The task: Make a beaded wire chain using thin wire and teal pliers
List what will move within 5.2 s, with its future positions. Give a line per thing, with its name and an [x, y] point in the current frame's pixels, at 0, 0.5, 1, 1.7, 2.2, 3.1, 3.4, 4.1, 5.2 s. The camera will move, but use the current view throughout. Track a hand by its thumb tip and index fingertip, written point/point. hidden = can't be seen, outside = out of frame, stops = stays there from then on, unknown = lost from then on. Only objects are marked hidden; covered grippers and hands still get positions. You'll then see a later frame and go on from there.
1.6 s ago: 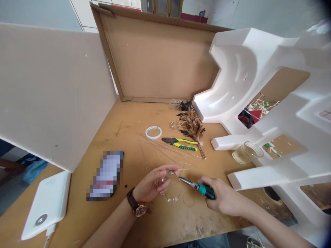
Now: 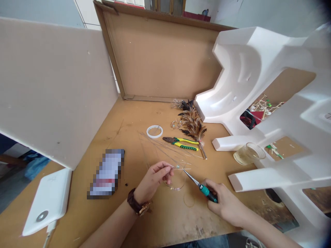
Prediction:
teal-handled needle-nose pliers: [203, 188] [204, 188] [197, 181] [197, 182] [197, 181] [196, 183] [195, 182] [193, 181] [191, 182]
beaded wire chain: [176, 178] [174, 179] [174, 179] [175, 180] [175, 180] [176, 182] [175, 182] [175, 175] [176, 170]
left hand: [171, 168]/[173, 170] [171, 166]/[170, 175] [172, 170]/[173, 177] [173, 171]/[174, 177] [173, 171]/[172, 179] [172, 170]/[171, 180] [172, 170]/[171, 180] [168, 168]/[171, 174] [169, 170]/[172, 172]
right hand: [212, 203]/[206, 197] [212, 200]/[206, 190] [205, 192]/[202, 185] [205, 192]/[202, 184] [202, 187]/[199, 176] [205, 188]/[200, 178] [204, 189]/[201, 182] [198, 189]/[200, 183] [196, 188]/[198, 183]

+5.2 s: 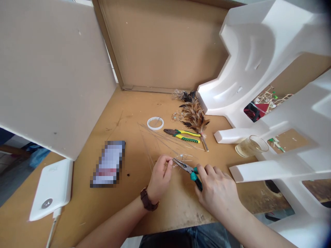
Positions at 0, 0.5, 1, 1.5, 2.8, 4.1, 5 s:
teal-handled needle-nose pliers: [193, 173] [194, 174] [212, 170] [206, 176] [208, 174] [205, 167] [210, 162]
beaded wire chain: [178, 161] [179, 162] [177, 171] [179, 188] [177, 185] [176, 163] [175, 162]
left hand: [172, 162]/[174, 163] [171, 162]/[174, 164] [174, 161]/[174, 166] [178, 173]/[177, 178] [180, 171]/[179, 176] [171, 154]/[176, 159] [170, 153]/[174, 154]
right hand: [199, 180]/[200, 174] [201, 179]/[199, 169] [217, 177]/[211, 164] [217, 184]/[204, 172] [217, 178]/[207, 171] [206, 173]/[206, 164] [182, 153]/[178, 150]

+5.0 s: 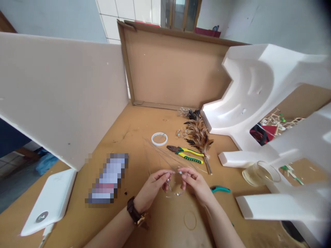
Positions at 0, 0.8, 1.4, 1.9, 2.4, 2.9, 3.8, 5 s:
beaded wire chain: [175, 184] [177, 180] [177, 184] [162, 178] [170, 186] [171, 194] [178, 186] [179, 186]
left hand: [170, 173]/[174, 174] [169, 171]/[171, 171] [173, 177]/[175, 177] [161, 166]/[162, 170] [168, 173]/[168, 178] [170, 181]/[171, 187] [173, 190]/[173, 192] [177, 186]/[176, 192]
right hand: [182, 175]/[179, 171] [185, 173]/[181, 170] [181, 176]/[177, 174] [194, 178]/[191, 178] [186, 183]/[185, 187] [188, 181]/[186, 184] [180, 191]/[178, 193] [180, 188]/[180, 190]

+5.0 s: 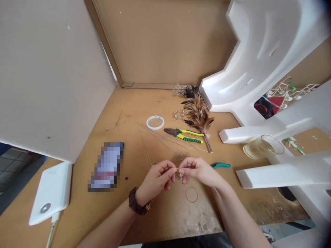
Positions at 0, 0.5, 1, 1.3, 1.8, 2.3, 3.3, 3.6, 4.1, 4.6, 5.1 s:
teal-handled needle-nose pliers: [215, 166] [215, 166] [215, 166] [215, 166] [215, 166] [215, 166] [209, 175] [211, 175] [210, 177] [207, 176] [207, 177]
left hand: [177, 169]/[176, 174] [176, 168]/[174, 172] [177, 168]/[174, 173] [175, 165]/[173, 170] [175, 166]/[174, 169] [174, 170]/[176, 174] [170, 169]/[172, 175] stops
right hand: [180, 171]/[180, 172] [181, 174]/[181, 175] [180, 168]/[180, 171] [180, 169]/[180, 171] [181, 170]/[181, 173] [179, 175]/[181, 176] [218, 191]/[209, 166] [217, 181]/[218, 177] [218, 173]/[212, 166] [216, 171]/[207, 165] [217, 173]/[206, 167]

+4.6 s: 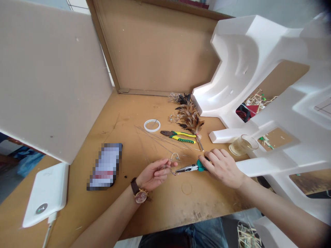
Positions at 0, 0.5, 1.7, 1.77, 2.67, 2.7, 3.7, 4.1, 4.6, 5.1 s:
teal-handled needle-nose pliers: [200, 166] [200, 167] [204, 167] [204, 165] [195, 170] [195, 170] [200, 171] [204, 177] [208, 159] [208, 159]
left hand: [168, 161]/[169, 165] [169, 162]/[171, 166] [174, 167]/[170, 174] [174, 166]/[169, 173] [175, 166]/[168, 172] [175, 166]/[168, 172] [172, 165]/[169, 173] [174, 165]/[170, 172] [177, 172]/[173, 179] [168, 160]/[169, 160]
right hand: [206, 162]/[199, 158] [207, 163]/[199, 159] [214, 172]/[208, 166] [212, 168]/[206, 161] [204, 166]/[194, 161] [204, 166]/[194, 161] [206, 179]/[204, 173] [204, 182]/[209, 177] [192, 170]/[187, 166] [187, 152]/[187, 154]

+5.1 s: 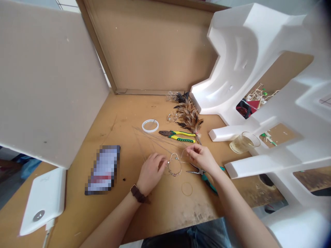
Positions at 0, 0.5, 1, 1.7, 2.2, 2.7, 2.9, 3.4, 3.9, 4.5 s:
beaded wire chain: [174, 165] [174, 170] [177, 172] [173, 172] [174, 173] [173, 175] [172, 183] [163, 173] [165, 172] [170, 168]
left hand: [167, 161]/[168, 162] [170, 166]/[171, 163] [175, 164]/[174, 168] [170, 159]/[173, 162] [171, 161]/[175, 163] [174, 165]/[175, 167] [173, 164]/[173, 168] [160, 153]/[160, 155] [161, 154]/[161, 155] [166, 159]/[167, 161]
right hand: [185, 152]/[186, 154] [176, 158]/[177, 160] [182, 156]/[181, 157] [180, 159]/[177, 159] [179, 159]/[177, 161] [177, 162]/[177, 165] [177, 161]/[175, 164] [171, 179]/[170, 179] [173, 170]/[171, 173] [178, 159]/[174, 167]

